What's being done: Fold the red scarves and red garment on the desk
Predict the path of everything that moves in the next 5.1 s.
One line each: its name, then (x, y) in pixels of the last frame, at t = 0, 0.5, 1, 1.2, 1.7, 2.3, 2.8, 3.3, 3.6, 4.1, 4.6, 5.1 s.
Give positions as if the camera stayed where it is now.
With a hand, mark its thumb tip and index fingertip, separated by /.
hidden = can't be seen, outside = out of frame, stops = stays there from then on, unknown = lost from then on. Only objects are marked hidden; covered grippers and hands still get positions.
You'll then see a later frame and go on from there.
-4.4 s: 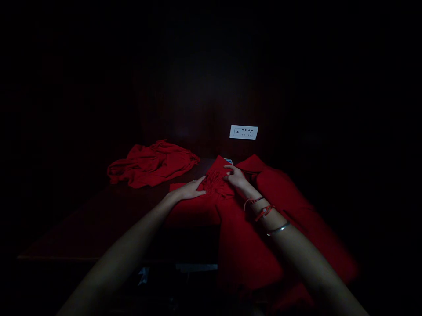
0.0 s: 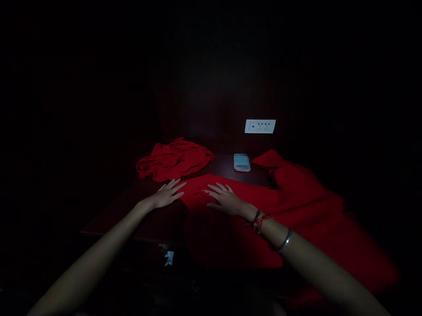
red garment: (228, 221) (226, 221) (225, 215) (225, 211) (225, 214) (227, 214) (226, 214) (228, 212) (229, 212) (230, 211) stops
left hand: (183, 192)/(185, 182) (208, 196)/(204, 182) (208, 184)/(211, 174) (214, 183)/(215, 180) (226, 190)/(221, 188) (216, 182)/(217, 177) (222, 194)/(222, 185) (224, 188)/(226, 183) (223, 182)/(220, 184) (229, 190)/(219, 173) (226, 189)/(229, 193) (231, 191)/(232, 191)
right hand: (207, 207)/(203, 190) (221, 182)/(218, 183) (244, 175)/(240, 173) (238, 181)/(233, 179) (238, 183)/(232, 181) (234, 188)/(228, 180) (232, 184)/(228, 183) (236, 178)/(231, 177) (237, 178)/(232, 177) (257, 180)/(253, 178) (268, 198)/(261, 195) (249, 186)/(247, 186)

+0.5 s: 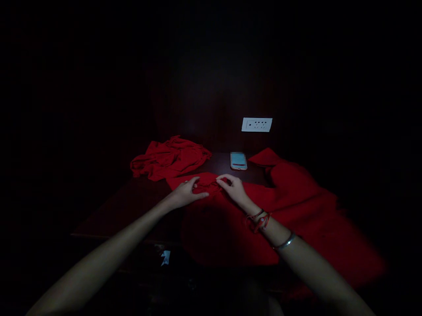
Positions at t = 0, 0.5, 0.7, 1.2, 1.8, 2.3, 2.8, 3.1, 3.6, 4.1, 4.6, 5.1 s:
red garment: (223, 219) (222, 214) (222, 210) (222, 212) (224, 213) (223, 213) (225, 211) (226, 211) (228, 210) stops
left hand: (205, 195)/(201, 181) (205, 183)/(208, 173) (211, 182)/(212, 179) (224, 189)/(218, 187) (213, 181)/(214, 175) (220, 193)/(219, 183) (221, 187)/(223, 182) (220, 181)/(218, 183) (226, 188)/(216, 172) (223, 188)/(227, 191) (228, 190)/(229, 189) (237, 189)/(229, 193)
right hand: (218, 181)/(216, 182) (241, 173)/(237, 172) (235, 179)/(231, 178) (235, 181)/(229, 180) (231, 186)/(225, 179) (229, 182)/(225, 182) (233, 177)/(228, 176) (234, 176)/(229, 175) (254, 179)/(250, 176) (265, 196)/(258, 193) (246, 185)/(244, 184) (244, 194)/(233, 184)

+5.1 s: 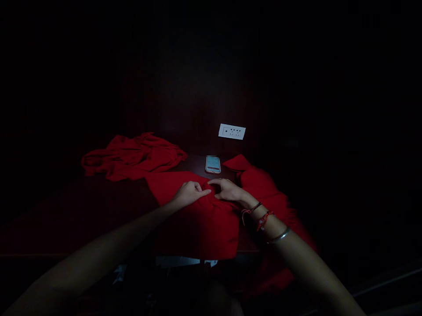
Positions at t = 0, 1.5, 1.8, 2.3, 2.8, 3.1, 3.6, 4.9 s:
red garment: (200, 213) (202, 210) (207, 206) (214, 199) (213, 200) (217, 197) (219, 198) (221, 193)
left hand: (208, 191)/(201, 195) (200, 181)/(203, 180) (197, 194)/(203, 191) (196, 190)/(203, 188) (199, 195)/(202, 187) (198, 194)/(201, 187) (215, 181)/(213, 188) (217, 181)/(214, 181)
right hand: (215, 196)/(205, 186) (221, 187)/(218, 188) (242, 189)/(242, 188) unknown

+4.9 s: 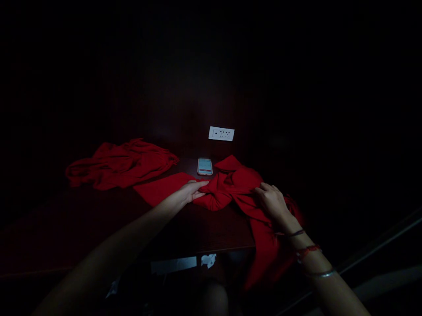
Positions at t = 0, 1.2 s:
left hand: (209, 182)/(207, 183) (205, 198)/(200, 195)
right hand: (257, 193)/(254, 192) (233, 191)/(236, 179)

